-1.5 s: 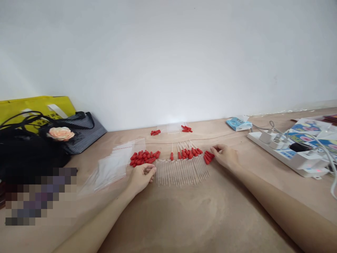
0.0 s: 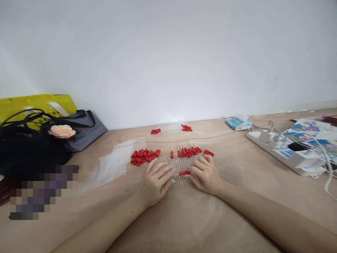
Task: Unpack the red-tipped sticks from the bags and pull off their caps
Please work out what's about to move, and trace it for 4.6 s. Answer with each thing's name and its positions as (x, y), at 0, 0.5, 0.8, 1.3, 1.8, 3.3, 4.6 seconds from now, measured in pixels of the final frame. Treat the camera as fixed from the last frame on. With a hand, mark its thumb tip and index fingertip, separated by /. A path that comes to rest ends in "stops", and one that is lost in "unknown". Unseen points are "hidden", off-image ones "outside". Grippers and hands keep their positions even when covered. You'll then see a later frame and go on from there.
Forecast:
red rubber cap: (183, 173) (181, 174) (181, 177) (192, 168) (207, 143) hidden hidden
clear glass dropper tube: (175, 175) (174, 174) (174, 177) (163, 171) (150, 159) (155, 170) hidden
red rubber cap: hidden hidden hidden (200, 150) (200, 150) hidden (180, 173)
clear glass dropper tube: hidden hidden hidden (194, 144) (194, 144) (192, 143) (173, 174)
left hand: (172, 179)/(175, 172) (173, 175)/(178, 173) (172, 177)/(178, 176) (161, 174)/(167, 174) (152, 163)/(153, 164) (156, 163)/(154, 165) (171, 174)/(175, 174)
right hand: (187, 174)/(189, 173) (181, 176)/(178, 169) (184, 177)/(181, 176) (193, 171)/(188, 171) (209, 146)/(208, 144) (190, 147)/(196, 150) (181, 173)/(179, 170)

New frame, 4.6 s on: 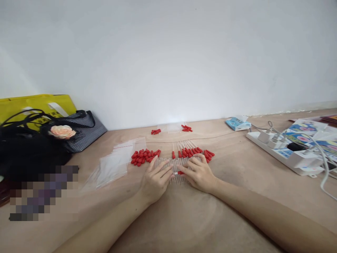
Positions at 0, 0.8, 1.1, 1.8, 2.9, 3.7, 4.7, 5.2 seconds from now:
red rubber cap: (181, 173) (198, 147) (207, 143) (210, 150) hidden hidden hidden hidden
clear glass dropper tube: (174, 174) (154, 156) (153, 171) (157, 169) hidden hidden hidden hidden
red rubber cap: hidden hidden (199, 150) (199, 150) (197, 141) (184, 170) (184, 173) (202, 142)
clear glass dropper tube: hidden hidden (194, 144) (194, 144) (189, 133) (176, 171) (175, 174) (159, 155)
left hand: (172, 174)/(176, 174) (154, 159)/(156, 162) (156, 163)/(155, 165) (160, 163)/(155, 165) (154, 162)/(153, 163) (173, 172)/(178, 170) (166, 174)/(170, 175) (155, 159)/(159, 159)
right hand: (182, 173)/(180, 170) (200, 150)/(197, 148) (208, 145)/(208, 144) (210, 147)/(212, 152) (197, 142)/(198, 145) (183, 173)/(181, 167) (188, 172)/(185, 172) (202, 146)/(201, 144)

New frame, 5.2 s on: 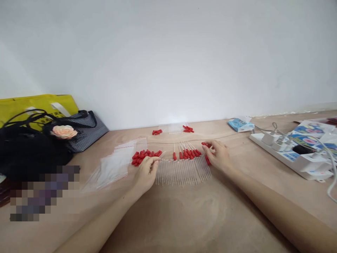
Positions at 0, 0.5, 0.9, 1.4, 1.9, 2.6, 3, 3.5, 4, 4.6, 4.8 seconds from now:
red rubber cap: (204, 144) (207, 150) (208, 152) hidden hidden hidden hidden hidden hidden hidden hidden
clear glass dropper tube: (160, 157) (163, 164) (163, 171) hidden hidden hidden hidden hidden hidden hidden hidden
red rubber cap: (199, 153) (199, 153) (199, 153) hidden hidden (193, 162) (185, 176) (184, 178) (193, 163) (201, 144) (204, 149)
clear glass dropper tube: (193, 146) (193, 146) (193, 146) (191, 146) (188, 146) (182, 162) (178, 176) (176, 178) (161, 160) (159, 164) (159, 170)
left hand: (156, 161)/(160, 160) (161, 165)/(164, 164) (167, 171)/(166, 168) (166, 187)/(169, 164) (165, 177)/(166, 165) (162, 169)/(164, 158) (175, 178)/(180, 177) (172, 179)/(177, 179) (158, 164)/(160, 165) (158, 166)/(155, 164) (161, 167)/(156, 166)
right hand: (204, 147)/(203, 146) (204, 149)/(206, 150) (201, 150)/(205, 154) (191, 149)/(194, 153) (187, 148)/(191, 152) (191, 163)/(196, 165) (185, 176)/(189, 178) (184, 180)/(186, 178) (196, 163)/(193, 161) (203, 144)/(205, 146) (202, 147)/(206, 150)

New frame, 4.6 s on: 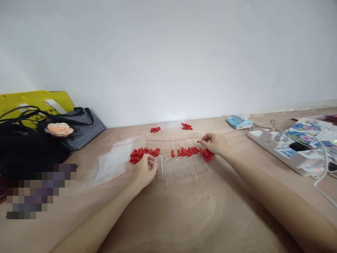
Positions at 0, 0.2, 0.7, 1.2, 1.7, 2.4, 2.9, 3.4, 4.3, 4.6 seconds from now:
red rubber cap: (196, 150) (196, 150) (194, 156) (191, 163) (188, 172) (184, 176) (184, 178) (185, 178) (207, 143) (206, 143)
clear glass dropper tube: (191, 143) (191, 143) (190, 142) (181, 145) (178, 173) (178, 177) (178, 178) (178, 178) (168, 155) (168, 164)
left hand: (156, 164)/(153, 161) (159, 164)/(154, 163) (152, 166)/(151, 165) (152, 165)/(153, 165) (171, 175)/(175, 166) (177, 177)/(180, 176) (177, 179)/(178, 179) (176, 179)/(178, 178) (168, 158)/(168, 158) (166, 160)/(168, 156)
right hand: (201, 142)/(203, 143) (200, 144)/(204, 147) (188, 145)/(191, 147) (184, 147)/(186, 149) (188, 172)/(190, 172) (185, 177)/(184, 173) (187, 178)/(186, 177) (190, 177)/(187, 178) (205, 141)/(207, 139) (202, 141)/(204, 145)

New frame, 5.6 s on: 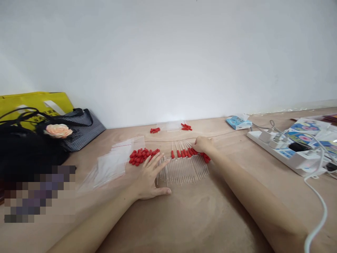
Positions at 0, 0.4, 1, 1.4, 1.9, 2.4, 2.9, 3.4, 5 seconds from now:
red rubber cap: (195, 150) (199, 145) (188, 172) (184, 173) (183, 175) (192, 162) (204, 141) (204, 145) hidden
clear glass dropper tube: (190, 144) (191, 142) (180, 172) (177, 172) (177, 174) (157, 161) (164, 157) (167, 164) hidden
left hand: (169, 191)/(170, 161) (168, 183)/(174, 166) (176, 175)/(179, 170) (173, 173)/(177, 172) (178, 176)/(178, 175) (152, 165)/(155, 167) (164, 160)/(164, 165) (166, 161)/(165, 158) (151, 165)/(151, 164)
right hand: (195, 146)/(196, 148) (196, 143)/(197, 147) (186, 172)/(187, 173) (184, 176)/(182, 169) (184, 176)/(181, 172) (196, 164)/(192, 162) (202, 141)/(200, 142) (203, 144)/(204, 144) (190, 141)/(192, 143)

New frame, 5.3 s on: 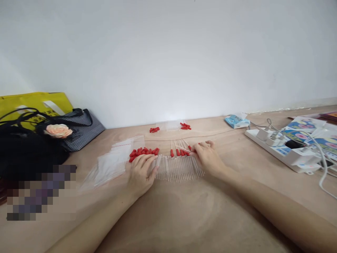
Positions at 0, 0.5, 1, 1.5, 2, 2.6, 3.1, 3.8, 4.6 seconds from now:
red rubber cap: (191, 148) (187, 170) (184, 172) (184, 174) (191, 168) (211, 141) (208, 144) hidden hidden
clear glass dropper tube: (183, 144) (179, 170) (179, 172) (178, 174) (171, 170) (167, 153) (175, 163) hidden hidden
glass dropper with red cap: hidden (188, 147) (188, 147) (188, 147) (188, 147) (188, 147) (188, 147) (188, 146) (189, 155)
left hand: (157, 166)/(158, 158) (176, 171)/(180, 167) (177, 172)/(180, 170) (176, 174)/(178, 175) (168, 169)/(171, 170) (163, 156)/(166, 154) (168, 162)/(173, 160) (166, 186)/(172, 164) (156, 160)/(158, 151)
right hand: (192, 151)/(193, 154) (184, 171)/(183, 167) (184, 173)/(179, 168) (185, 175)/(183, 173) (191, 169)/(186, 168) (207, 142)/(211, 141) (205, 143)/(206, 148) (191, 145)/(194, 148) (191, 157)/(194, 158)

